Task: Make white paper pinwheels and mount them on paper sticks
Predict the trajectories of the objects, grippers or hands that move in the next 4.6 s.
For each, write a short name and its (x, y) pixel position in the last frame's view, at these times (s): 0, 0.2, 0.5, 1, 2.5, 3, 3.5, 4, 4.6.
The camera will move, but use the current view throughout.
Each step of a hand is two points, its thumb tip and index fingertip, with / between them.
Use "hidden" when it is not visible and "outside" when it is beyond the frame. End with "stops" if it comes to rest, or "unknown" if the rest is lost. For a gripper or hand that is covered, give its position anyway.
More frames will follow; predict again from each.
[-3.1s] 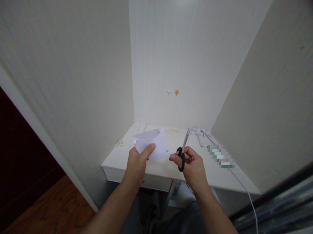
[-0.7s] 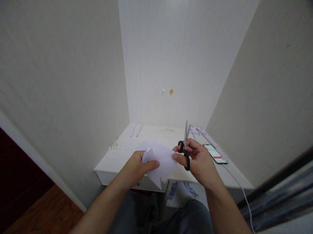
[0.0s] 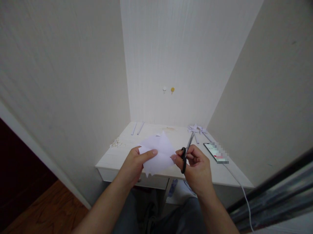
white paper square with diagonal cuts: (157, 154) (157, 153) (149, 146) (148, 144) (162, 167) (162, 166) (162, 152) (151, 147) (150, 146)
black-handled scissors: (186, 153) (184, 156) (180, 167) (178, 173) (191, 155) (191, 156) (194, 154) (181, 174) (179, 176)
left hand: (160, 151)/(160, 148) (159, 149)/(158, 146) (152, 143)/(151, 139) (151, 142)/(149, 138) (166, 165)/(166, 165) (165, 166)/(165, 166) (167, 154)/(164, 151) (155, 144)/(152, 140) (155, 144)/(150, 136)
right hand: (171, 155)/(181, 158) (170, 157)/(179, 160) (169, 177)/(175, 173) (169, 184)/(180, 183) (175, 158)/(183, 158) (176, 160)/(182, 159) (178, 155)/(184, 156) (171, 183)/(176, 180) (170, 185)/(179, 186)

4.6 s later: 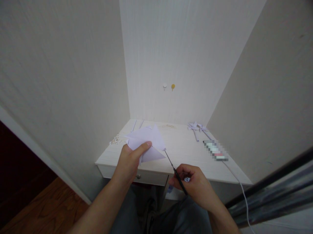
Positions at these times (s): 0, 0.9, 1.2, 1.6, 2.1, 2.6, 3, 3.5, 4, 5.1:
white paper square with diagonal cuts: (147, 143) (148, 143) (148, 143) (144, 150) (138, 146) (130, 140) (133, 142) (126, 143) (155, 146) hidden
black-handled scissors: (176, 173) (176, 171) (176, 172) (176, 157) (168, 146) (165, 138) (163, 139) (162, 140) (166, 142) (166, 142)
left hand: (152, 141)/(148, 133) (152, 141)/(149, 135) (151, 142)/(148, 136) (147, 149)/(144, 148) (140, 146)/(138, 146) (132, 140)/(130, 139) (135, 142)/(133, 142) (128, 144)/(127, 144) (157, 147)/(155, 150) unknown
right hand: (167, 182)/(176, 182) (166, 180)/(178, 181) (167, 182)/(178, 182) (173, 164)/(178, 165) (169, 149)/(171, 149) (169, 144)/(171, 146) (169, 142)/(170, 145) (168, 142)/(170, 144) (212, 143)/(215, 142) (186, 137)/(191, 134)

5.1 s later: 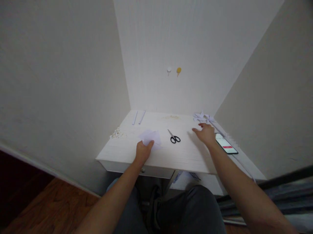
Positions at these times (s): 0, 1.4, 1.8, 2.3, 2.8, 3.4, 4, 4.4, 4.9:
white paper square with diagonal cuts: hidden (117, 151) (158, 168) (162, 184) (162, 198) (161, 204) (159, 202) (163, 201) (166, 163)
right hand: (193, 130)/(199, 126) (142, 134)/(138, 135) (160, 152)/(162, 153) (163, 165)/(165, 169) (167, 167)/(168, 167) (160, 172)/(162, 170) (163, 173)/(164, 178) (163, 171)/(164, 174) (174, 148)/(175, 149)

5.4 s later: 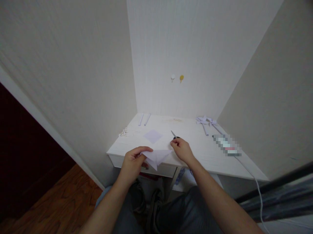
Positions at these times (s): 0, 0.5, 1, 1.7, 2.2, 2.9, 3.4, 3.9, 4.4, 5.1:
white paper square with diagonal cuts: (156, 157) (158, 158) (158, 154) (156, 153) (153, 148) (151, 144) (153, 141) (153, 141) (153, 139) (159, 146)
black-handled scissors: (175, 136) (175, 136) (175, 136) (175, 136) (176, 138) (182, 147) (174, 172) (174, 174) (174, 173) (179, 183)
left hand: (150, 153)/(152, 151) (150, 154)/(154, 152) (158, 149)/(155, 152) (157, 149)/(157, 151) (154, 146)/(154, 147) (151, 140)/(151, 142) (152, 139)/(151, 140) (153, 139)/(152, 141) (159, 144)/(157, 143) (162, 152)/(159, 158)
right hand: (169, 140)/(170, 142) (160, 145)/(161, 151) (160, 152)/(162, 155) (158, 152)/(159, 158) (176, 139)/(178, 137) (180, 150)/(181, 153) (164, 186)/(176, 178) (165, 186)/(178, 182) (165, 184)/(178, 180) (169, 203)/(180, 191)

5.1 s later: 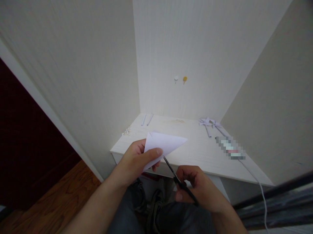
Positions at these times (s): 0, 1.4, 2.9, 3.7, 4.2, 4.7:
white paper square with diagonal cuts: (161, 145) (166, 147) (156, 138) (155, 139) (162, 144) (157, 143)
black-handled scissors: (179, 181) (183, 185) (180, 174) (179, 141) stops
left hand: (164, 150)/(160, 157) (167, 156)/(165, 159) (161, 144)/(156, 148) (160, 143)/(159, 143) (161, 149)/(163, 155) (158, 151)/(159, 155)
right hand: (170, 199)/(181, 190) (177, 210)/(187, 192) (175, 184)/(186, 176) (173, 143)/(175, 147) (163, 152)/(164, 152) (166, 154)/(166, 159)

